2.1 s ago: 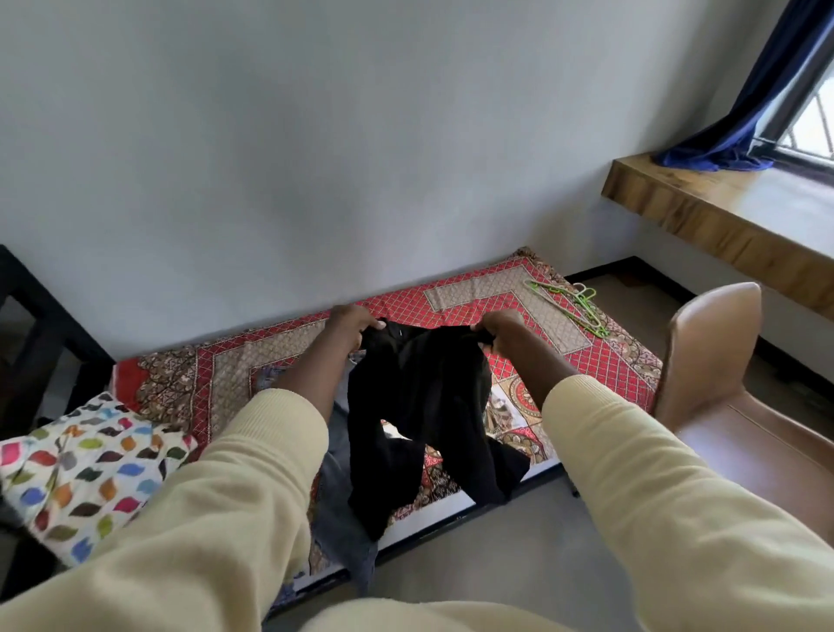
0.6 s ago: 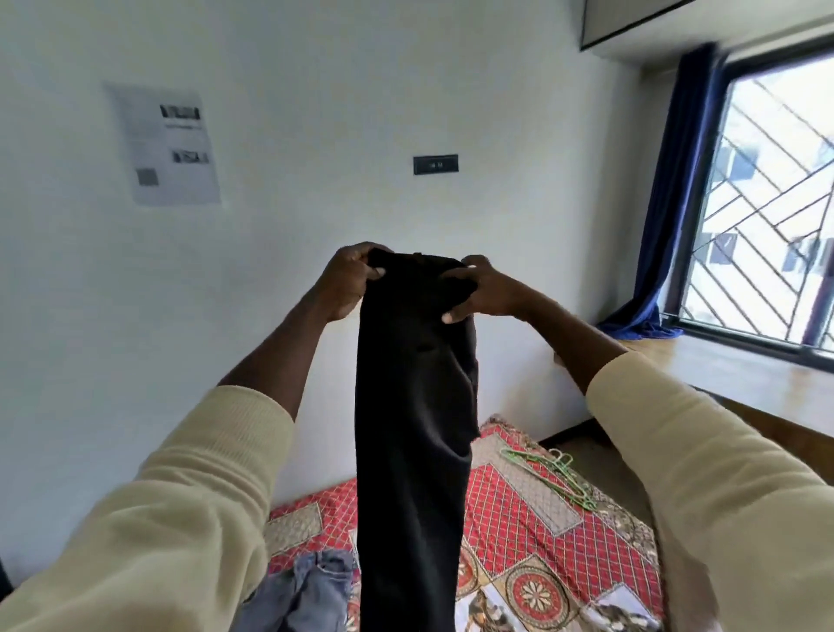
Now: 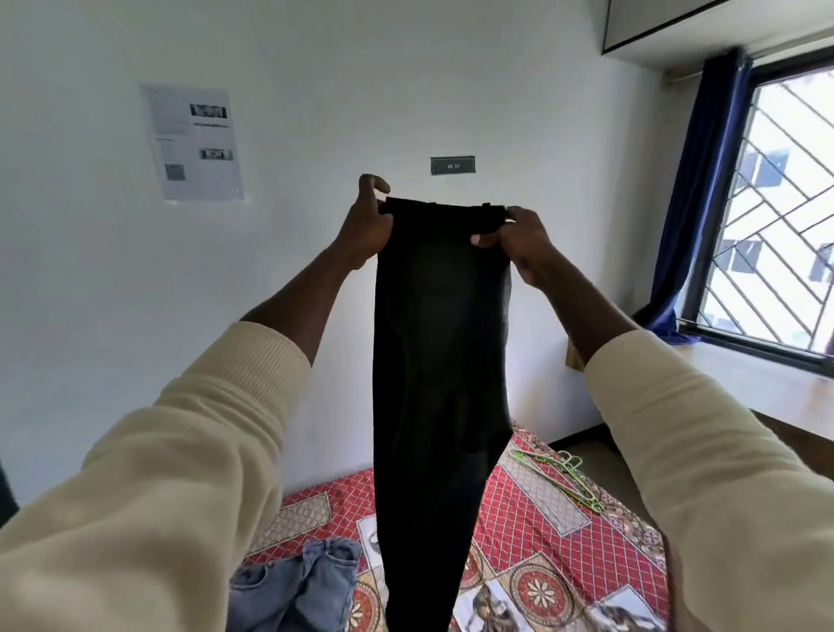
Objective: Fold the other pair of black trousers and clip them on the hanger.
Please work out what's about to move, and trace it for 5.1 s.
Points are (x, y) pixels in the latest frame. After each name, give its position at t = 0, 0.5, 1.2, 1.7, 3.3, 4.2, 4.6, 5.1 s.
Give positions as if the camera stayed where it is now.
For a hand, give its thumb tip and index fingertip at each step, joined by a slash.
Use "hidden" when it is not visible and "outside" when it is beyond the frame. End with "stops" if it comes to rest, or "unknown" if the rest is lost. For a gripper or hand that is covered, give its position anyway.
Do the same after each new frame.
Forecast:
black trousers: (437, 397) (446, 463) (418, 439) (379, 422) (434, 501) (393, 572) (404, 573) (428, 570)
left hand: (381, 223)/(388, 198) (429, 304)/(415, 282) (437, 280)/(418, 275) (376, 287)/(378, 277) (337, 515)/(331, 522) (312, 596)/(313, 583) (353, 613)/(347, 590) (497, 595)/(500, 593)
right hand: (471, 245)/(483, 219) (466, 307)/(472, 287) (489, 411)/(474, 456) (448, 405)/(445, 414) (443, 452)/(440, 456) (364, 606)/(365, 583) (406, 598)/(407, 583) (546, 601)/(542, 599)

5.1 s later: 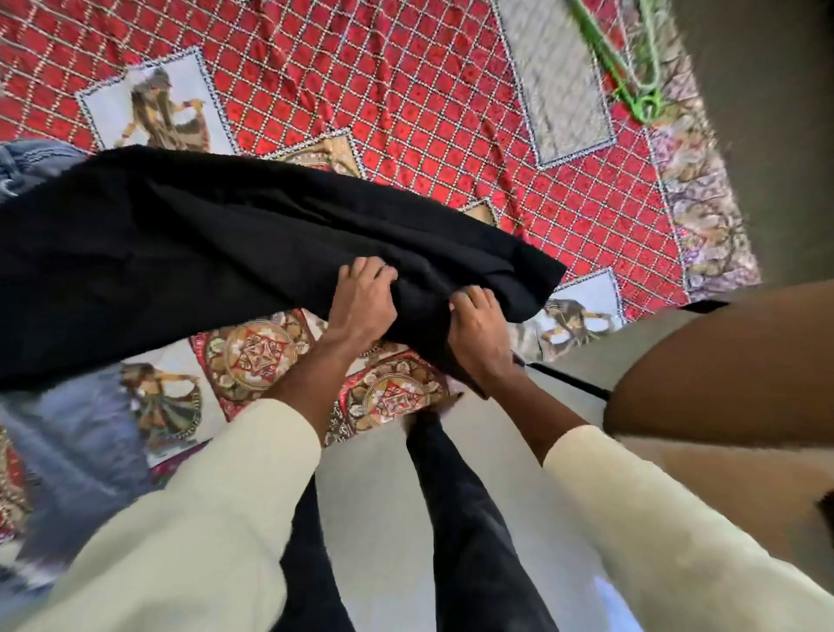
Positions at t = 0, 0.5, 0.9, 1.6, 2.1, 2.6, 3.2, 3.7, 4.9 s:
black trousers: (235, 254) (291, 248) (307, 227) (274, 243) (296, 238) (312, 221) (301, 229) (306, 229) (124, 241)
left hand: (380, 291)/(388, 282) (426, 249)/(437, 224) (426, 196)/(433, 160) (400, 280)/(413, 271) (398, 222)/(408, 211) (419, 165)/(416, 127) (455, 244)/(425, 196) (430, 242)/(423, 190) (152, 241)/(163, 255)
right hand: (464, 313)/(458, 305) (557, 238)/(558, 249) (606, 162)/(622, 146) (447, 318)/(464, 307) (551, 209)/(555, 215) (596, 126)/(610, 112) (511, 222)/(518, 191) (510, 222)/(513, 186) (127, 334)/(112, 330)

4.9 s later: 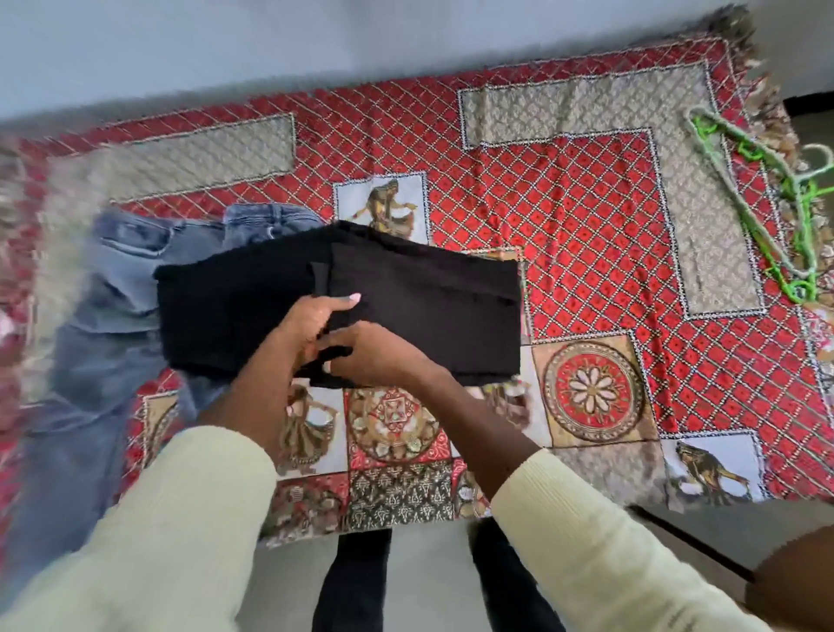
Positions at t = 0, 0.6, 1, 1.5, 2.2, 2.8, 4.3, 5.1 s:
black trousers: (352, 293) (330, 304) (331, 305) (326, 309) (328, 317) (491, 339) (467, 330) (467, 330)
white plastic hanger: (762, 189) (762, 189) (762, 189) (762, 189) (762, 189) (762, 189) (746, 192) (654, 342)
left hand: (362, 297)/(363, 309) (151, 306)/(139, 303) (188, 315)/(180, 325) (169, 342)/(154, 341) (183, 320)/(159, 315) (410, 328)/(401, 310) (715, 231)/(676, 232) (636, 380)/(621, 382)
right hand: (337, 363)/(322, 356) (309, 343)/(316, 318) (308, 337)/(315, 327) (310, 333)/(320, 316) (401, 311)/(409, 299) (614, 349)/(629, 319) (744, 299)/(744, 299) (686, 367)/(681, 364)

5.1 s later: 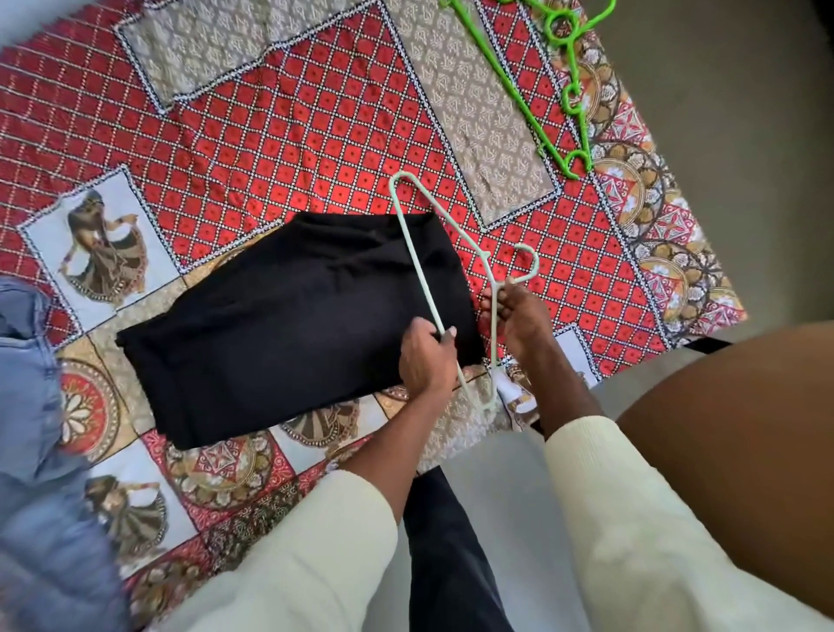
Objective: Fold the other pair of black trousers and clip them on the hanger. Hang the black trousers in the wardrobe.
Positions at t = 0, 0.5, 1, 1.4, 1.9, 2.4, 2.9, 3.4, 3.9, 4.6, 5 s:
black trousers: (300, 326) (290, 324) (288, 323) (273, 328) (262, 332) (258, 330) (231, 332) (179, 443) hidden hidden hidden
white plastic hanger: (456, 280) (450, 272) (412, 280) (304, 305) (273, 332) (250, 340) (64, 369) hidden hidden hidden hidden
left hand: (451, 328)/(437, 337) (481, 294)/(431, 261) (422, 296)/(434, 271) (189, 368)/(203, 320) (127, 401)/(149, 362) (151, 391)/(158, 371) (74, 396)/(50, 355) unknown
right hand: (502, 290)/(494, 290) (489, 289)/(490, 288) (459, 296)/(456, 291) (356, 312)/(350, 312) (340, 326)/(333, 326) (323, 323)/(322, 320) (199, 334)/(212, 341) unknown

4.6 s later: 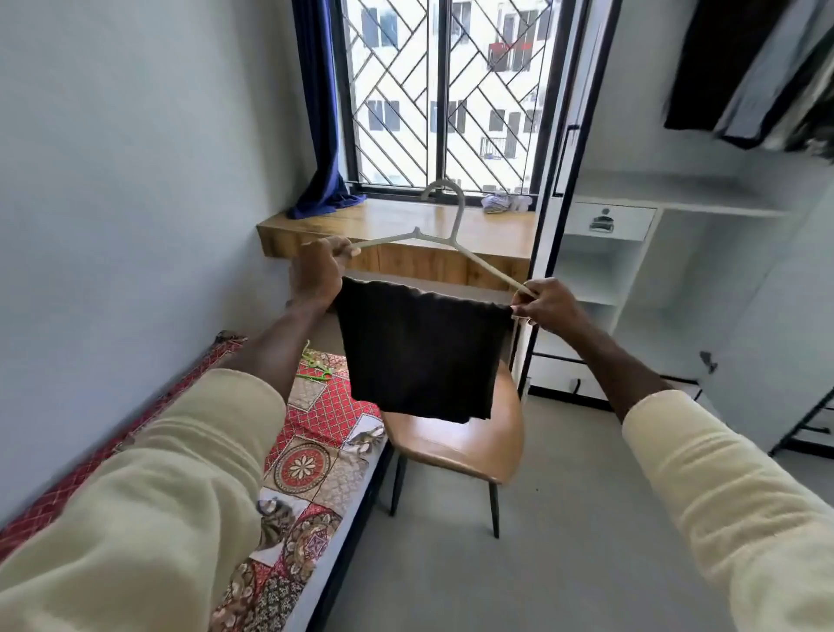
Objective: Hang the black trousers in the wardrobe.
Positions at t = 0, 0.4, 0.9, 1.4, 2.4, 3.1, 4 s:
black trousers: (424, 349) (563, 328) (707, 233) (717, 104) outside outside outside
white plastic hanger: (437, 250) (598, 227) (752, 128) outside outside outside outside
left hand: (353, 250)/(350, 245) (520, 221)/(507, 219) (656, 149)/(617, 141) (680, 91)/(675, 105) outside outside outside
right hand: (518, 315)/(518, 313) (669, 280)/(671, 294) outside/(830, 180) outside outside outside outside

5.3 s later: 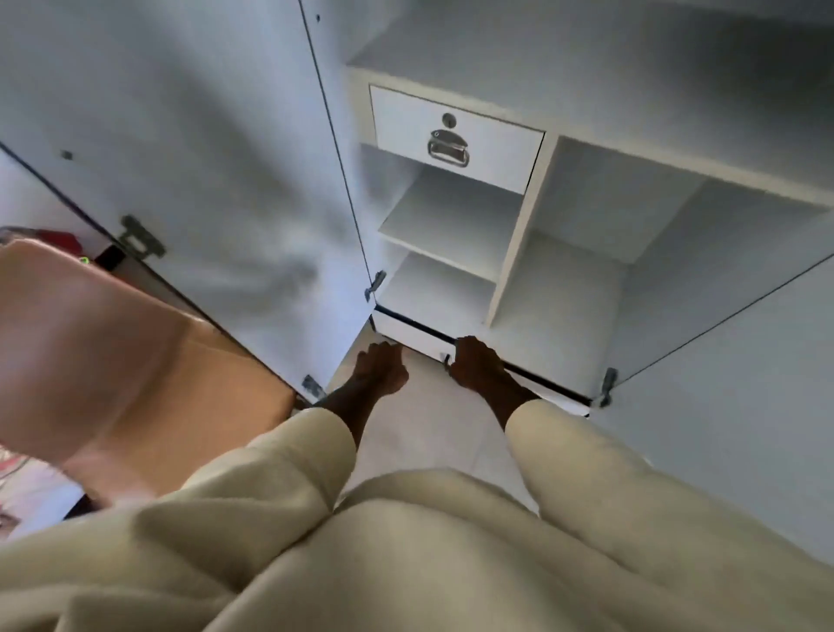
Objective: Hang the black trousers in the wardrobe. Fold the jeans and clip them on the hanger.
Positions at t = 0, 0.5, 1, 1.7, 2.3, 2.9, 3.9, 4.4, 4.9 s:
left hand: (401, 365)/(396, 354) (274, 544)/(270, 525) outside outside outside outside outside outside unknown
right hand: (458, 362)/(459, 352) (333, 518)/(336, 504) outside outside outside outside outside outside outside

